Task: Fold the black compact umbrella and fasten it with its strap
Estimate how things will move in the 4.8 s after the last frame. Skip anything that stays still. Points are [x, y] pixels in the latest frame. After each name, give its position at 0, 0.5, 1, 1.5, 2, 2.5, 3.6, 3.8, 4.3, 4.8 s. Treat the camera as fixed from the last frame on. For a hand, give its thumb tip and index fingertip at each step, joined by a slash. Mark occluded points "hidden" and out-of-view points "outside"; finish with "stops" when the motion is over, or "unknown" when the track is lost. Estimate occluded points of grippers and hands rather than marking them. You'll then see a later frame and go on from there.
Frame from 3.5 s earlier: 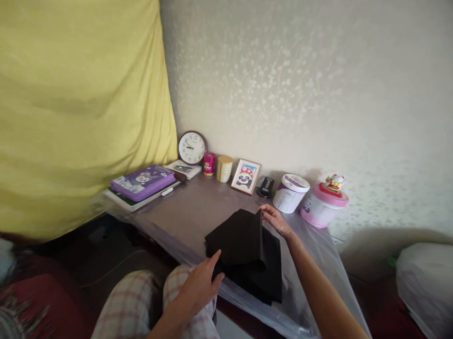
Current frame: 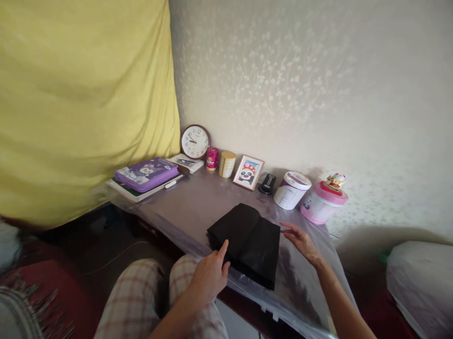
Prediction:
left hand: [226, 262]/[226, 241] [226, 262]/[227, 241] [226, 261]/[226, 240] [225, 261]/[225, 240] [245, 260]/[228, 247] [231, 241]/[227, 249] [226, 247]/[228, 235] [234, 249]/[228, 235] stops
right hand: [284, 233]/[280, 225] [278, 230]/[274, 230] [261, 208]/[258, 208] [248, 206]/[245, 207] [256, 207]/[252, 207] [256, 209]/[255, 206] [242, 206]/[241, 208] [242, 205]/[241, 206] [240, 225]/[234, 220] [240, 213]/[235, 211]

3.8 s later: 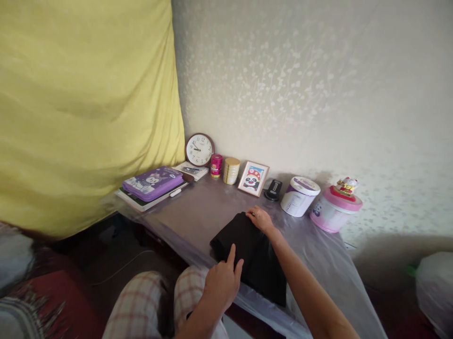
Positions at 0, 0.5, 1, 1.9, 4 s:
left hand: [239, 262]/[234, 246] [237, 264]/[232, 247] [237, 264]/[232, 248] [237, 263]/[230, 248] [239, 263]/[232, 257]
right hand: [248, 213]/[246, 215] [245, 235]/[239, 229] [245, 223]/[240, 220] [292, 247]/[290, 247] [251, 215]/[255, 210]

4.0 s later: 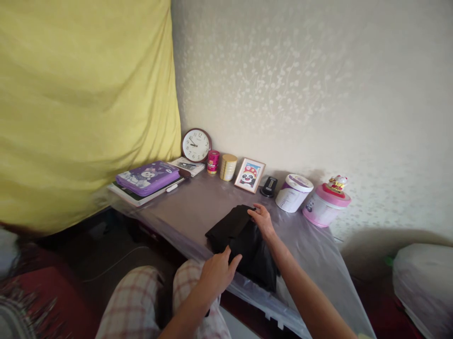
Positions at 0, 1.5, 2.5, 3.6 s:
left hand: [236, 255]/[229, 250] [231, 253]/[232, 239] [232, 253]/[232, 240] [229, 248]/[230, 238]
right hand: [248, 210]/[252, 205] [248, 210]/[245, 206] [274, 218]/[271, 219] [271, 229]/[269, 234]

